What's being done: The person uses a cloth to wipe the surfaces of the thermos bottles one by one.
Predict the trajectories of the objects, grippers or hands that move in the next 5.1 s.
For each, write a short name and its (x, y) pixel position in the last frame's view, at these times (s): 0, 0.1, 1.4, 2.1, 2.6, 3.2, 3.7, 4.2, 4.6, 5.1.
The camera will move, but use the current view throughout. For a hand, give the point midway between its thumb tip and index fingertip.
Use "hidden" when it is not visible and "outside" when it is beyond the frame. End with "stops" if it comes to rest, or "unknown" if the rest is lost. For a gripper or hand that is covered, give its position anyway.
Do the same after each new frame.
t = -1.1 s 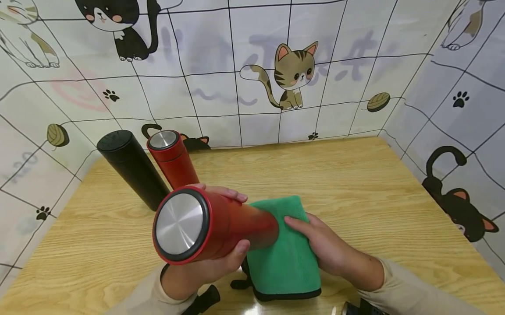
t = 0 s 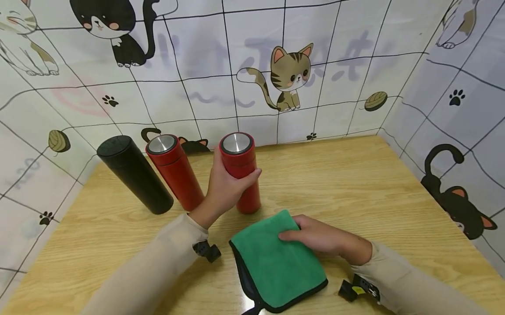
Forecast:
red thermos with silver lid: (178, 173) (178, 173) (178, 173) (175, 171) (176, 173) (186, 186) (223, 204) (254, 221) (259, 224) (259, 224)
green cloth: (278, 260) (278, 260) (277, 261) (278, 261) (277, 261) (280, 252) (288, 217) (297, 210) (301, 211) (300, 216)
left hand: (251, 153) (251, 152) (214, 177) (174, 166) (182, 166) (192, 179) (229, 195) (262, 213) (268, 218) (268, 217)
right hand: (278, 235) (278, 234) (278, 234) (277, 235) (277, 234) (280, 226) (298, 197) (308, 194) (308, 198) (296, 210)

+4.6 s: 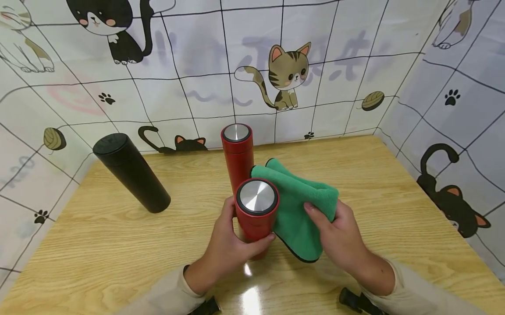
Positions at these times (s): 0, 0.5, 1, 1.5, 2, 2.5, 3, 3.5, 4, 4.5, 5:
right hand: (305, 197) (293, 208) (282, 212) (287, 209) (287, 210) (287, 209) (291, 209) stops

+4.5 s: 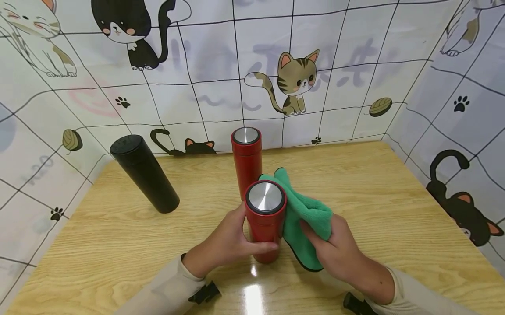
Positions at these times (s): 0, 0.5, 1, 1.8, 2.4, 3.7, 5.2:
left hand: (278, 223) (278, 221) (276, 219) (276, 220) (276, 221) (272, 220) (268, 222)

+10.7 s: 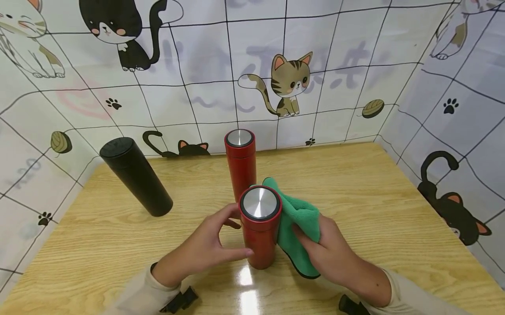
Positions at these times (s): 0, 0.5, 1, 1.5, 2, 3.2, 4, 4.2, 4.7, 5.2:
red thermos with silver lid: (260, 230) (263, 234) (263, 239) (260, 237) (253, 231) (251, 237) (252, 236) (252, 236) (249, 235) (247, 232)
green cloth: (295, 225) (297, 227) (300, 225) (297, 225) (293, 226) (289, 239) (291, 232) (291, 231) (288, 234) (291, 235)
left hand: (257, 229) (270, 231) (264, 233) (259, 232) (248, 224) (265, 229) (260, 230) (259, 229) (259, 219) (257, 222)
right hand: (289, 211) (289, 213) (291, 214) (289, 215) (291, 216) (279, 223) (284, 220) (286, 220) (281, 223) (288, 222)

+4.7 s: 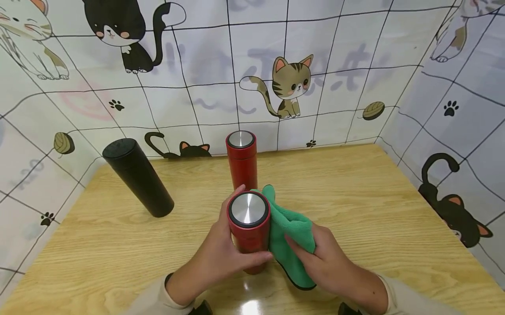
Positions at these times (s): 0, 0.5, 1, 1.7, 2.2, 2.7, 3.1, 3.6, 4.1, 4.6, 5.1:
red thermos with silver lid: (250, 235) (248, 233) (233, 225) (229, 227) (231, 230) stops
green cloth: (289, 235) (292, 236) (297, 224) (285, 229) stops
right hand: (282, 224) (289, 222) (295, 219) (288, 234) stops

